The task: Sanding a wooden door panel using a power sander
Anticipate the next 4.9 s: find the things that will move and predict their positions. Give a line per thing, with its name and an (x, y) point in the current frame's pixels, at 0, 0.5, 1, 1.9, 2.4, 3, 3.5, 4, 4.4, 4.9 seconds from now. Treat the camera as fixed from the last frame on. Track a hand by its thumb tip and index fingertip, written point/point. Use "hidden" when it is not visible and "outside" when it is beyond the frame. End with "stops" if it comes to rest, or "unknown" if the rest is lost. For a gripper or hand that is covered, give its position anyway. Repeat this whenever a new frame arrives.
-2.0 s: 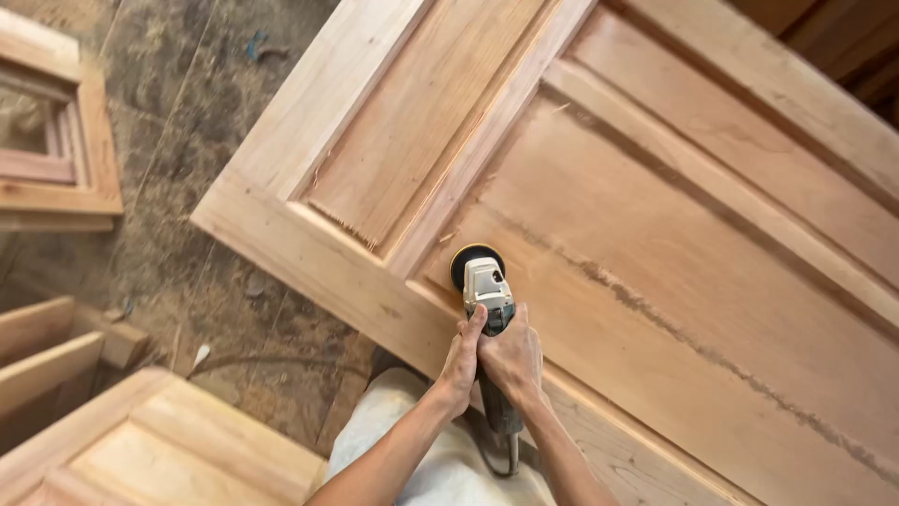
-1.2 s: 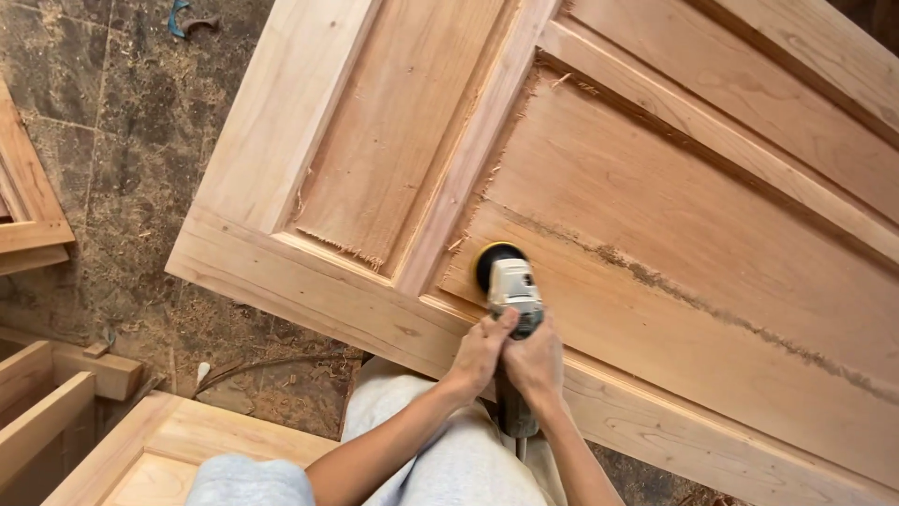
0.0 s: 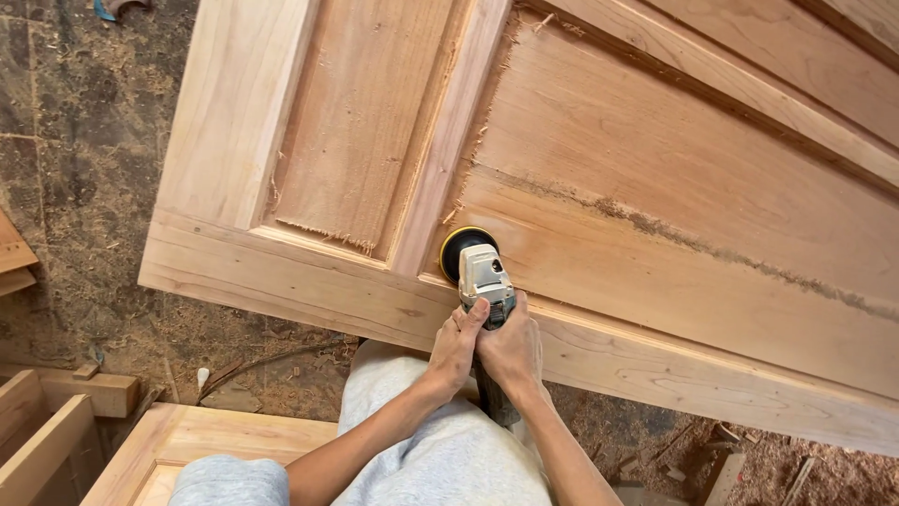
corded power sander with black and yellow disc: (493, 308) (496, 297) (499, 265) (513, 241) (493, 277) (518, 292) (531, 290) (608, 299) (690, 339) (610, 333)
left hand: (486, 298)/(481, 303) (488, 288)/(485, 296) (492, 257)/(487, 275) (512, 229)/(498, 253) (489, 269)/(480, 290) (515, 285)/(501, 301) (532, 276)/(519, 304) (612, 295)/(593, 311) (710, 328)/(678, 344) (614, 327)/(594, 339)
right hand: (472, 307)/(495, 304) (471, 298)/(497, 295) (480, 258)/(502, 257) (493, 233)/(515, 239) (473, 268)/(496, 269) (497, 284)/(518, 287) (505, 287)/(527, 282) (585, 312)/(602, 288) (665, 340)/(678, 328) (585, 334)/(601, 323)

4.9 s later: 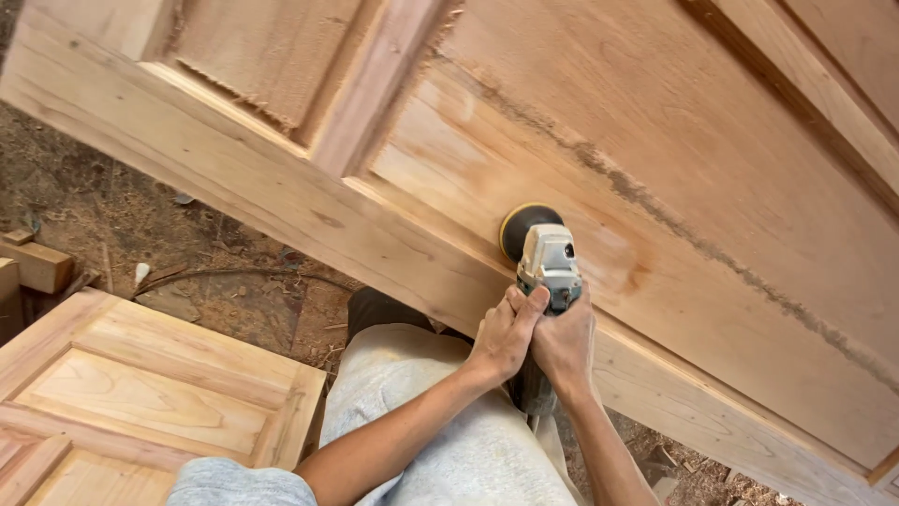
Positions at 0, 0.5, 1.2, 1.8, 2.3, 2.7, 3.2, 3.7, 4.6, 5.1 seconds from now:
corded power sander with black and yellow disc: (552, 294) (449, 235) (465, 236) (612, 328) (690, 369) (627, 349) (501, 267) (520, 259) (472, 205) (507, 161)
left hand: (555, 282)/(536, 302) (451, 222)/(455, 252) (463, 226)/(460, 250) (617, 324)/(594, 330) (701, 368)/(667, 373) (630, 346)/(608, 354) (492, 269)/(504, 282) (508, 259)/(524, 285) (459, 197)/(470, 216) (493, 148)/(490, 179)
right hand: (522, 287)/(546, 283) (414, 237)/(450, 229) (427, 235)/(459, 234) (591, 333)/(613, 310) (668, 367)/(682, 358) (601, 346)/(619, 340) (472, 275)/(502, 265) (479, 260)/(508, 254) (437, 222)/(474, 206) (471, 171)/(508, 159)

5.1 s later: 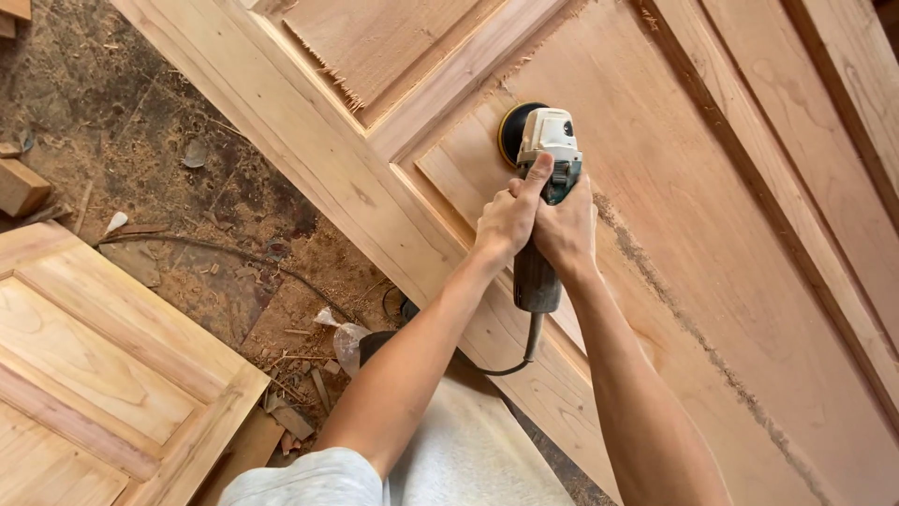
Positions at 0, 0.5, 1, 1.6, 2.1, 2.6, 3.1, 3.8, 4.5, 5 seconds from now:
corded power sander with black and yellow disc: (552, 180) (548, 144) (556, 158) (604, 311) (689, 408) (682, 412) (670, 429) (665, 416) outside (673, 466)
left hand: (558, 153)/(527, 198) (550, 118)/(520, 169) (566, 133)/(528, 178) (627, 297)/(585, 319) (713, 401)/(666, 407) (714, 411)/(670, 404) (679, 425)/(652, 429) (692, 416)/(653, 424) outside (697, 473)/(656, 468)
right hand: (518, 181)/(548, 183) (518, 149)/(548, 155) (519, 162)/(553, 167) (580, 304)/(599, 306) (669, 400)/(679, 399) (656, 410)/(668, 401) (642, 424)/(660, 413) (646, 417)/(659, 409) outside/(724, 505) (659, 472)/(666, 457)

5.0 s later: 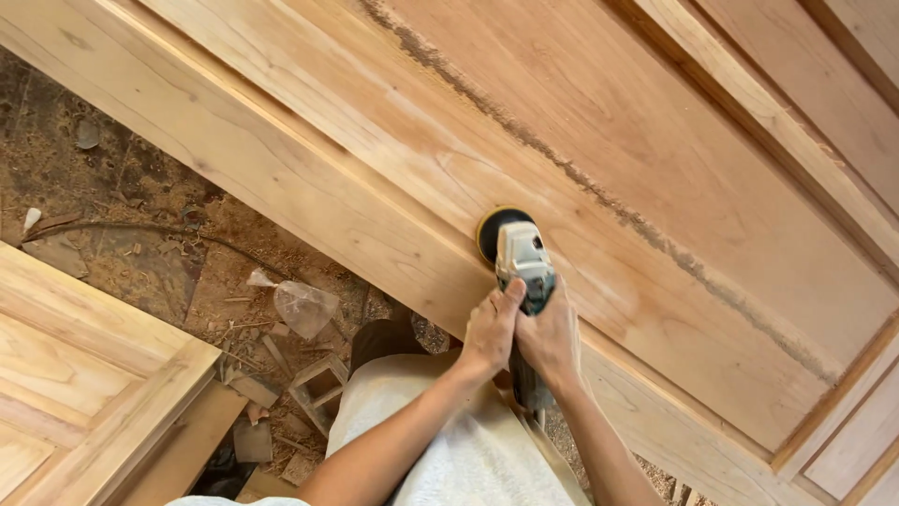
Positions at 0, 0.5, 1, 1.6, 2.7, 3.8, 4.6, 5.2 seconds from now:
corded power sander with black and yellow disc: (530, 290) (477, 242) (669, 359) (668, 362) (535, 275) (714, 424) (738, 419) (699, 366)
left hand: (538, 280)/(529, 307) (469, 224)/(470, 257) (676, 351)/(648, 363) (670, 359)/(660, 378) (533, 264)/(524, 296) (714, 421)/(692, 441) (751, 420)/(724, 450) (726, 368)/(684, 377)
right hand: (505, 294)/(528, 286) (444, 250)/(473, 240) (647, 358)/(664, 351) (646, 367)/(657, 349) (503, 279)/(528, 270) (696, 431)/(713, 421) (707, 421)/(724, 402) (665, 366)/(685, 348)

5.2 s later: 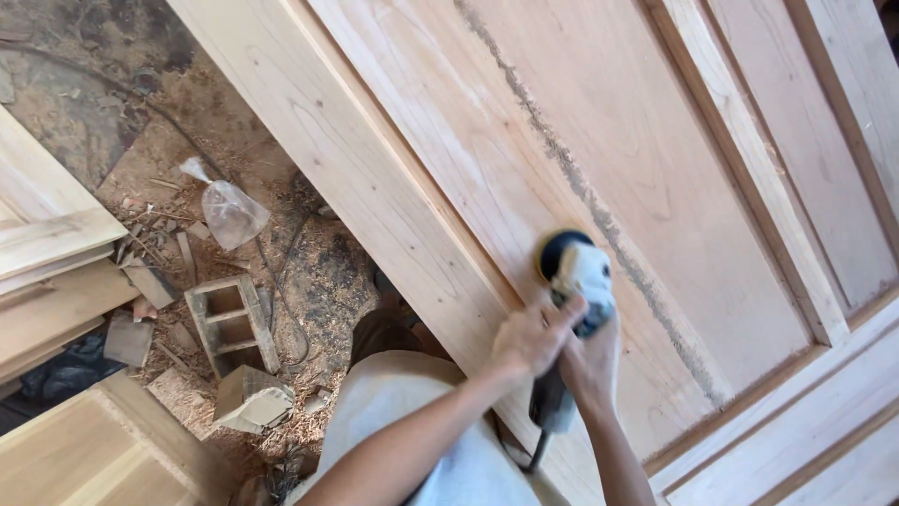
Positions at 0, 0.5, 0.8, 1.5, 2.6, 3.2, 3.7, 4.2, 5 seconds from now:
corded power sander with black and yellow disc: (583, 312) (553, 316) (581, 335) (636, 448) (555, 348) (630, 489) (635, 492) (652, 491) (634, 441)
left hand: (602, 302)/(568, 330) (555, 304)/(535, 333) (590, 327)/(559, 351) (650, 438)/(603, 467) (571, 339)/(532, 365) (637, 483)/(591, 495) (637, 486)/(592, 500) (655, 485)/(606, 495) (669, 444)/(610, 435)
right hand: (549, 304)/(577, 299) (526, 316)/(554, 312) (550, 328)/(577, 330) (609, 434)/(628, 433) (534, 343)/(561, 339) (634, 487)/(639, 486) (636, 496)/(642, 490) (658, 494)/(662, 487) (626, 445)/(639, 430)

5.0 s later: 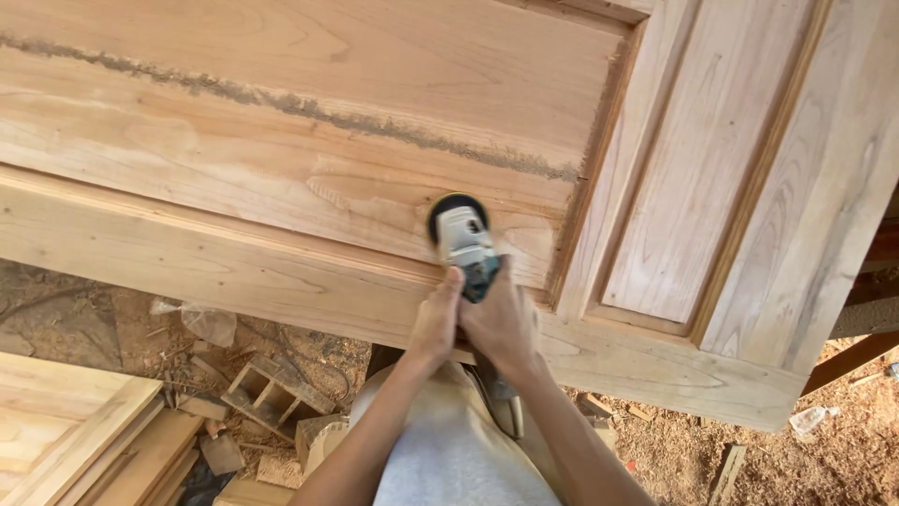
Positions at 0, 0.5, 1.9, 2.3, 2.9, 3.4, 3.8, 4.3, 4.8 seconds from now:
corded power sander with black and yellow disc: (473, 275) (475, 281) (373, 266) (261, 219) (501, 253) (436, 209) (510, 240) (543, 237) (554, 230)
left hand: (472, 257)/(479, 284) (458, 268)/(463, 302) (360, 260)/(383, 296) (232, 204)/(299, 241) (488, 230)/(482, 283) (419, 204)/(442, 243) (503, 229)/(499, 272) (544, 220)/(520, 272) (557, 209)/(530, 263)
right hand: (442, 287)/(490, 261) (447, 283)/(491, 270) (325, 270)/(374, 266) (232, 235)/(289, 212) (471, 243)/(512, 244) (404, 223)/(442, 206) (484, 231)/(516, 237) (517, 224)/(547, 238) (531, 214)/(561, 232)

